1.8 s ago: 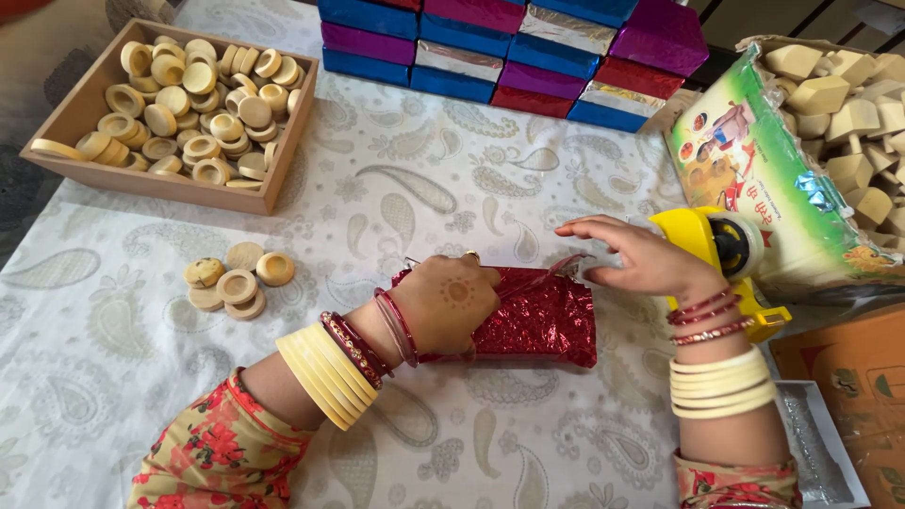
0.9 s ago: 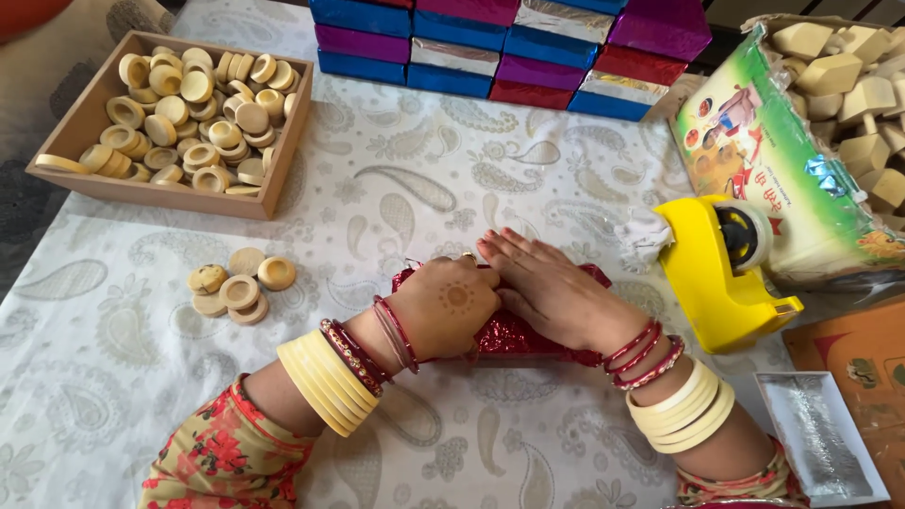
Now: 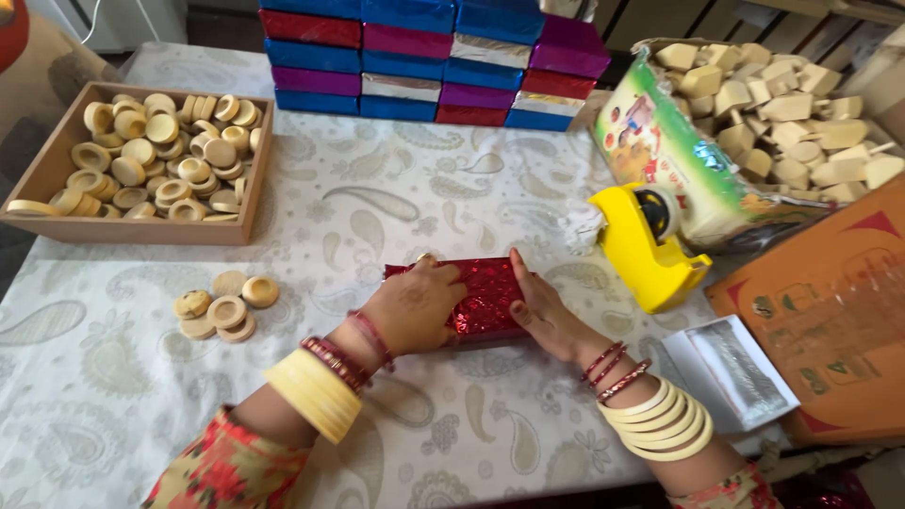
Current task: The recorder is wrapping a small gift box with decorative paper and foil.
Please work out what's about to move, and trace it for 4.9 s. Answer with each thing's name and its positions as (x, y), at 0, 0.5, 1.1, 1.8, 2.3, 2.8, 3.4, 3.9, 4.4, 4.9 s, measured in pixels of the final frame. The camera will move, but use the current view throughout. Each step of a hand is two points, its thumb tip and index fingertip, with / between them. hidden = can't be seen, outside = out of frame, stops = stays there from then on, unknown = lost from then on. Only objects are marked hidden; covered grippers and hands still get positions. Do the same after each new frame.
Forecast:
box wrapped in red foil: (470, 300) (462, 300) (469, 299) (471, 295) (450, 287) (445, 289) (455, 284) (455, 285) (448, 281) (460, 286)
left hand: (452, 333)/(460, 297) (444, 340)/(450, 295) (448, 340)/(456, 289) (451, 340)/(457, 291) (469, 340)/(453, 309) (486, 342)/(460, 321) (491, 335)/(466, 308) stops
right hand: (515, 306)/(517, 250) (544, 308)/(547, 297) (680, 244)/(674, 253) (698, 275)/(722, 255) (692, 281)/(719, 264) (475, 271)/(469, 228) (483, 266)/(476, 202) (491, 264)/(482, 202) (491, 281)/(447, 230) (511, 278)/(488, 226)

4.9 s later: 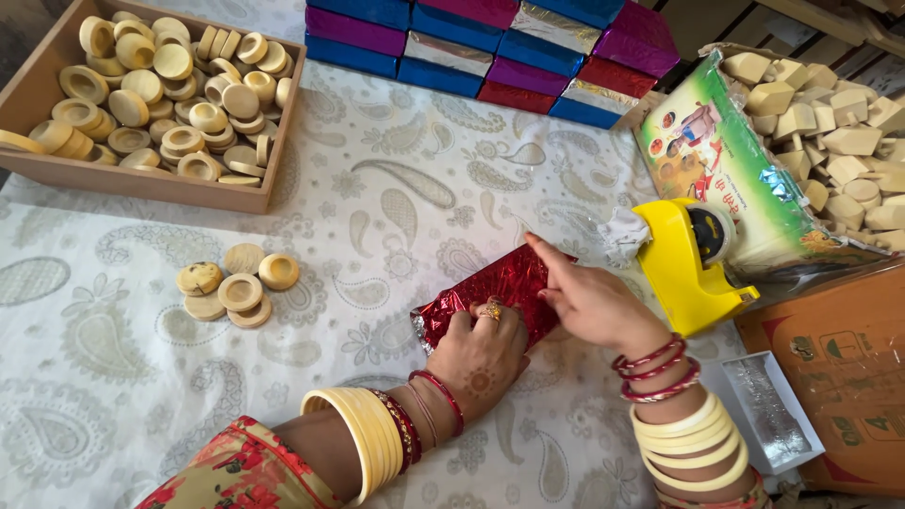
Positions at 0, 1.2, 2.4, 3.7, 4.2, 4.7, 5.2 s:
box wrapped in red foil: (495, 297) (496, 287) (498, 289) (502, 291) (505, 285) (515, 295) (517, 292)
left hand: (523, 362)/(504, 322) (501, 352)/(494, 341) (505, 347)/(505, 324) (504, 350)/(510, 320) (512, 346)/(509, 328) (504, 347)/(503, 329) (508, 346)/(510, 322)
right hand: (553, 294)/(535, 233) (538, 308)/(516, 231) (525, 296)/(522, 227) (531, 295)/(523, 223) (541, 303)/(521, 224) (584, 283)/(554, 239) (587, 305)/(543, 296)

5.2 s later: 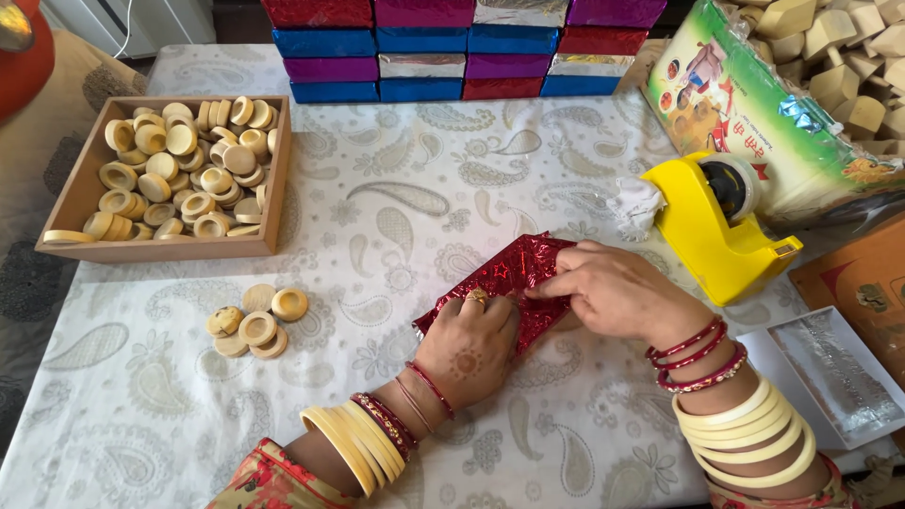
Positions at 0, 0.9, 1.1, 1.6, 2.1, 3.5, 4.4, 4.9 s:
left hand: (505, 346)/(505, 322) (508, 330)/(499, 316) (456, 274)/(456, 258) (482, 324)/(467, 266) (486, 334)/(459, 267) (483, 303)/(463, 245) (485, 298)/(468, 250) (488, 303)/(468, 261)
right hand: (579, 294)/(533, 291) (599, 275)/(578, 276) (611, 273)/(598, 256) (576, 317)/(606, 300) (571, 290)/(581, 273) (544, 305)/(518, 237) (596, 277)/(536, 212) (516, 320)/(486, 269)

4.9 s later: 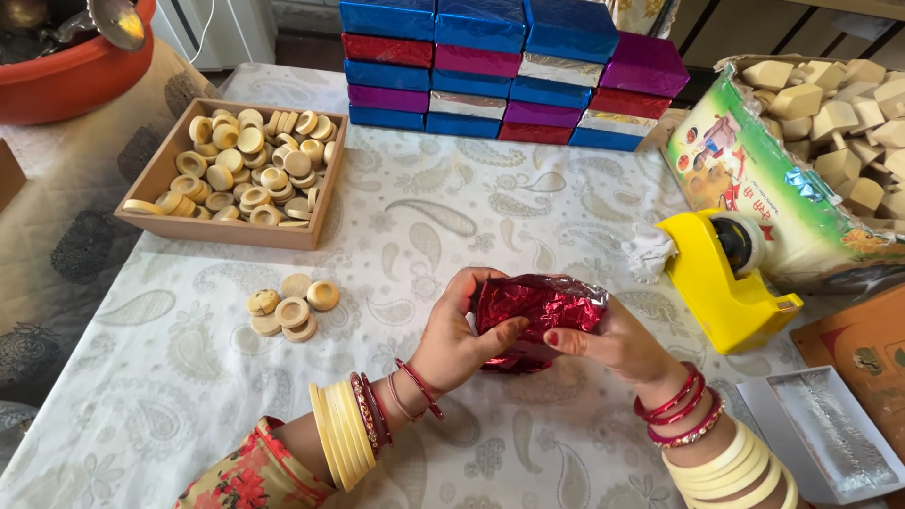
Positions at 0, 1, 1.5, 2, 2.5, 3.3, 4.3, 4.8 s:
left hand: (522, 325)/(507, 286) (506, 348)/(516, 279) (516, 329)/(515, 290) (512, 318)/(510, 307) (510, 336)/(506, 281) (510, 324)/(507, 285) (512, 333)/(513, 290) (532, 331)/(516, 264)
right hand: (548, 342)/(522, 295) (539, 317)/(527, 296) (537, 323)/(523, 299) (521, 337)/(522, 287) (537, 311)/(530, 285) (662, 263)/(654, 256) (551, 330)/(521, 301) (548, 328)/(521, 307)

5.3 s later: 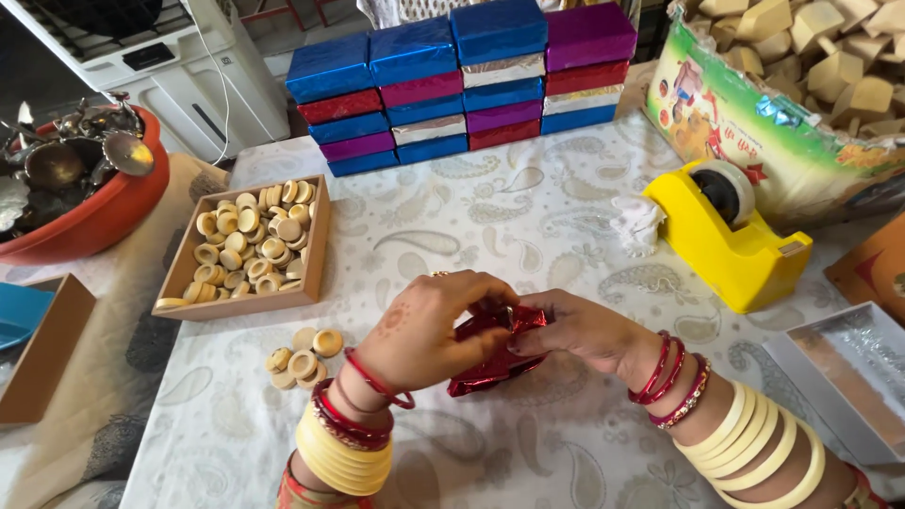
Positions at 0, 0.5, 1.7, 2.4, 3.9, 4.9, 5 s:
box wrapped in red foil: (498, 345) (494, 340) (502, 338) (494, 344) (504, 341) (517, 334) (518, 333)
left hand: (501, 334)/(513, 305) (451, 265)/(460, 252) (483, 294)/(492, 277) (492, 313)/(487, 270) (459, 382)/(485, 311) (453, 290)/(481, 273) (450, 296)/(474, 267)
right hand: (518, 347)/(492, 327) (521, 342)/(492, 322) (543, 289)/(507, 287) (527, 317)/(501, 303) (515, 319)/(501, 295) (532, 302)/(524, 283) (532, 302)/(526, 285)

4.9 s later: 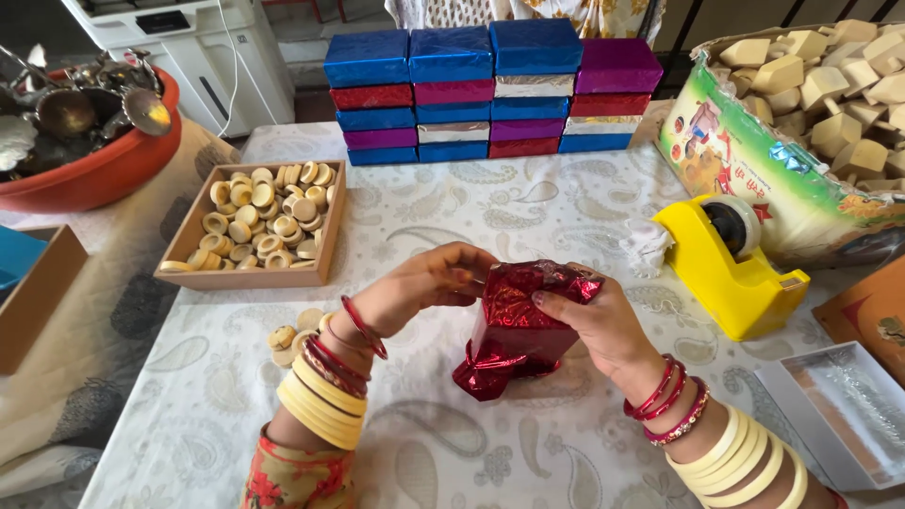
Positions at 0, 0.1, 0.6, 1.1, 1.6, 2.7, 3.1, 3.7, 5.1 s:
box wrapped in red foil: (523, 328) (524, 327) (523, 328) (521, 331) (526, 326) (517, 335) (514, 337) (503, 339) (495, 339)
left hand: (471, 277)/(496, 265) (465, 283)/(491, 259) (498, 302)/(510, 283) (511, 296)/(504, 288) (509, 293)/(502, 285) (509, 304)/(501, 291) (500, 332)/(513, 283) (487, 319)/(499, 310) (499, 335)/(502, 264)
right hand: (541, 298)/(534, 280) (541, 299)/(536, 282) (537, 297)/(530, 280) (538, 297)/(532, 287) (606, 256)/(585, 258) (554, 311)/(556, 302) (555, 311)/(559, 304) (537, 331)/(534, 305) (512, 330)/(512, 286)

